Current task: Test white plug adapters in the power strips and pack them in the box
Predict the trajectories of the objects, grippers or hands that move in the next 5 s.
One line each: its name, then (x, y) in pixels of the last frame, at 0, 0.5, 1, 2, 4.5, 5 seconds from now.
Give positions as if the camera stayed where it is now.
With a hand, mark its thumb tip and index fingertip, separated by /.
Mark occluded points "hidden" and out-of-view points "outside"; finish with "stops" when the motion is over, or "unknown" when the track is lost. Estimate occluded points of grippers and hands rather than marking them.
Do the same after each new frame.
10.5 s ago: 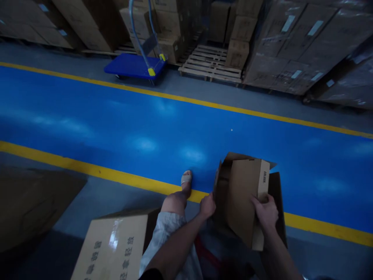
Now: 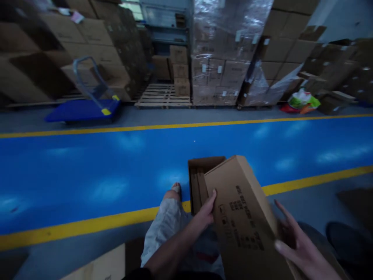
flat brown product box: (245, 218) (232, 181) (217, 186) (205, 183) stops
flat brown product box: hidden hidden hidden (267, 275) (225, 176) (224, 173)
left hand: (215, 189)/(226, 196) (212, 196)/(211, 197) unknown
right hand: (278, 241)/(279, 206) (227, 176)/(243, 167) (211, 178)/(217, 169) outside (220, 181)/(225, 167) (223, 177)/(224, 169)

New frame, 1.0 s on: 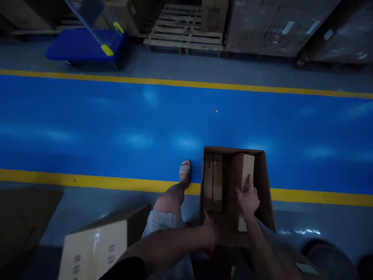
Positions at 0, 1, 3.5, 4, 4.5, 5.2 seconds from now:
flat brown product box: (241, 191) (224, 175) stops
flat brown product box: hidden outside (275, 214) (260, 183) (254, 189) (278, 227)
right hand: (238, 186)/(252, 176) outside (259, 213)/(279, 195) (256, 188)/(261, 176) (309, 255)/(307, 242) outside

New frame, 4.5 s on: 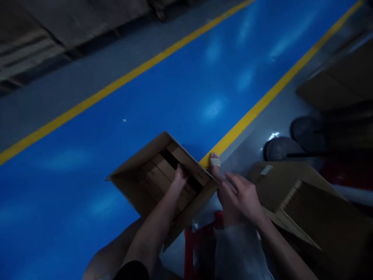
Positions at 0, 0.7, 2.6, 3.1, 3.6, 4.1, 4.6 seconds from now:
flat brown product box: hidden (265, 226) (179, 182) (181, 172) (171, 169) (167, 169) (167, 168)
left hand: (182, 165)/(185, 163) (191, 255)/(179, 237) (154, 176)/(155, 170) (169, 171)/(172, 168) (165, 172)/(172, 168) unknown
right hand: (226, 186)/(224, 175) (274, 261)/(270, 244) (161, 174)/(179, 148) (164, 163)/(173, 142) (152, 164)/(154, 145) (158, 164)/(158, 145) (166, 169)/(162, 149)

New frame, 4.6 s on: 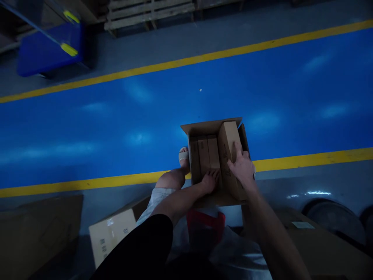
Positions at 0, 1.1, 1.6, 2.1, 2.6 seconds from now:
flat brown product box: (231, 158) (226, 157) (225, 156) (226, 164) hidden
left hand: (216, 185)/(222, 173) (213, 188)/(220, 174) (216, 190)/(221, 175) (190, 140)/(182, 133) (200, 165)/(201, 155)
right hand: (230, 158)/(239, 141) (225, 172)/(234, 158) (221, 176)/(224, 170) (245, 205)/(241, 184) (230, 167)/(225, 155)

